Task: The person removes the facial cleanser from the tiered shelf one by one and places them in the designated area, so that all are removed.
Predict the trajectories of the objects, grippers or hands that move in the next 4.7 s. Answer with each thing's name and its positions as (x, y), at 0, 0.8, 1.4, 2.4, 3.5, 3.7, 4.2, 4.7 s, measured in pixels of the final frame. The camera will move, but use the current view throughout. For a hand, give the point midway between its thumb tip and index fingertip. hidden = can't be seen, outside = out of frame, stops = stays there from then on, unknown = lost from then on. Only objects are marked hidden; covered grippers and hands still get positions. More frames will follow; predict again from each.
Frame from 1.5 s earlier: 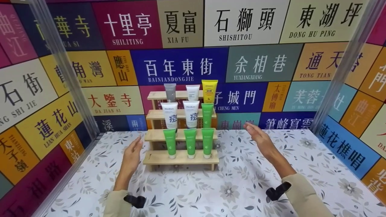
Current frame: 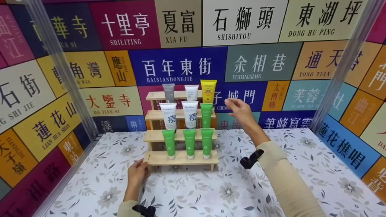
yellow cleanser tube: (208, 92) (208, 92) (208, 92) (212, 89) (234, 108) (233, 114) (234, 125) (234, 138)
right hand: (231, 98) (221, 88) (216, 86) (219, 85) (241, 97) (241, 102) (242, 113) (242, 125)

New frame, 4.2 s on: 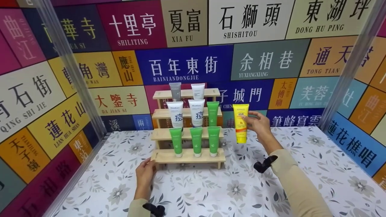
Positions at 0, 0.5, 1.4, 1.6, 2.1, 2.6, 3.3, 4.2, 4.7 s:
yellow cleanser tube: (241, 123) (241, 136) (240, 146) (241, 148) stops
right hand: (248, 111) (248, 123) (247, 134) (247, 137) (247, 138) (248, 128) (239, 100) (215, 82) (210, 82)

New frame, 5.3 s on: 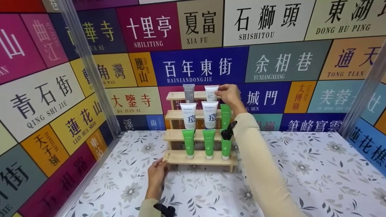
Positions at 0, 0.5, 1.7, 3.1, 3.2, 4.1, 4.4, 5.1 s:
white and dark green tube: (212, 94) (212, 92) (260, 98) (274, 143) (273, 146) (270, 150) (272, 154) (272, 156)
right hand: (220, 89) (221, 86) (270, 84) (282, 128) (281, 130) (278, 137) (277, 141) (279, 148)

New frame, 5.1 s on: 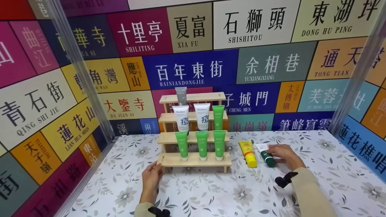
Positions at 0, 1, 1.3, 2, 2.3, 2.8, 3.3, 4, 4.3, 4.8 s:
right hand: (271, 147) (269, 147) (268, 146) (255, 115) (242, 101) (220, 86) (200, 82) (194, 86) (192, 86) (187, 89)

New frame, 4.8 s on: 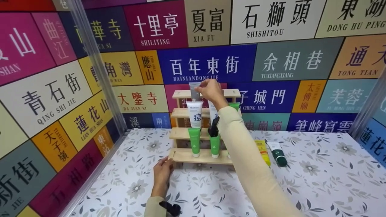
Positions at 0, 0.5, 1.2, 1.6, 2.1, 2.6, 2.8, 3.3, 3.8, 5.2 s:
silver-grey cleanser tube: (195, 92) (193, 92) (197, 88) (207, 76) (233, 68) (259, 75) (263, 86) (266, 109) (274, 125) (292, 150)
right hand: (202, 84) (201, 84) (202, 76) (213, 62) (241, 53) (269, 62) (273, 69) (278, 90) (284, 108) (301, 132)

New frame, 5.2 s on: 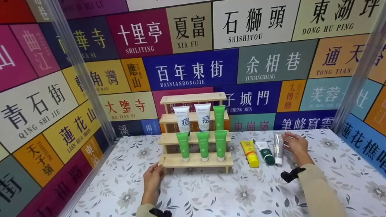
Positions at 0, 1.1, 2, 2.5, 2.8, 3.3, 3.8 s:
right hand: (286, 131) (281, 142) (282, 146) (270, 127) (261, 119) (243, 113) (231, 113)

